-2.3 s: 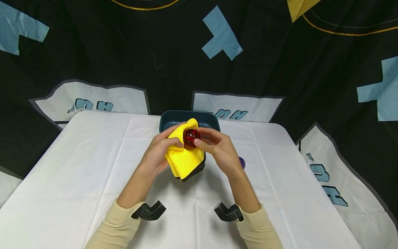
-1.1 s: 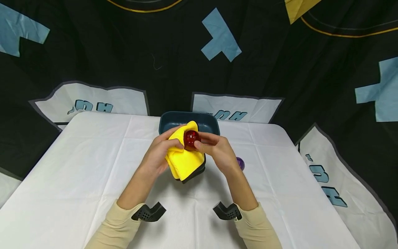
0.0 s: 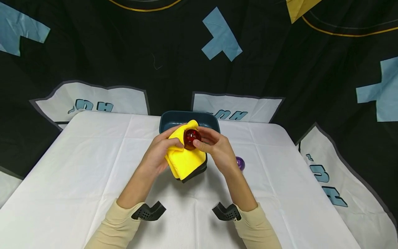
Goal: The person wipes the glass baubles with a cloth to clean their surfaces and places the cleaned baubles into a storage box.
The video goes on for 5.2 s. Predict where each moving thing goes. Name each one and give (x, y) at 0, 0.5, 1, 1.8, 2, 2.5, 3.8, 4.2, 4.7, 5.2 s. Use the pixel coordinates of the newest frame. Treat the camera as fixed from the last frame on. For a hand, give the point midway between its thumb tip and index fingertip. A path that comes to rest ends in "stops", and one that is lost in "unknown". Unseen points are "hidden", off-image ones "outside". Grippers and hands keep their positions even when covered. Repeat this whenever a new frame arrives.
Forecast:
yellow cleaning cloth: (183, 156) (183, 158) (182, 157) (169, 140) (165, 138) (159, 137) (155, 138) (155, 138) (157, 138) (163, 141)
red glass bauble: (192, 139) (193, 141) (192, 141) (199, 127) (200, 114) (198, 111) (197, 125) (198, 125) (203, 124) (203, 124)
left hand: (185, 135) (186, 135) (185, 135) (164, 124) (160, 122) (155, 121) (151, 122) (151, 122) (153, 122) (160, 125)
right hand: (196, 135) (196, 139) (194, 138) (203, 124) (204, 112) (200, 108) (199, 121) (200, 119) (211, 109) (232, 130)

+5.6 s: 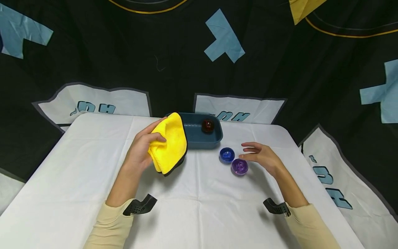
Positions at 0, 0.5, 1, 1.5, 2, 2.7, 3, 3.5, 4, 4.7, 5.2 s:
yellow cleaning cloth: (169, 144) (172, 145) (175, 147) (180, 149) (185, 153) (183, 157) stops
purple glass bauble: (239, 167) (239, 168) (237, 166) (227, 154) (202, 140) (195, 142) stops
left hand: (166, 128) (169, 130) (173, 131) (179, 134) (186, 136) stops
right hand: (242, 151) (239, 164) (236, 163) (226, 151) (203, 137) (195, 141) stops

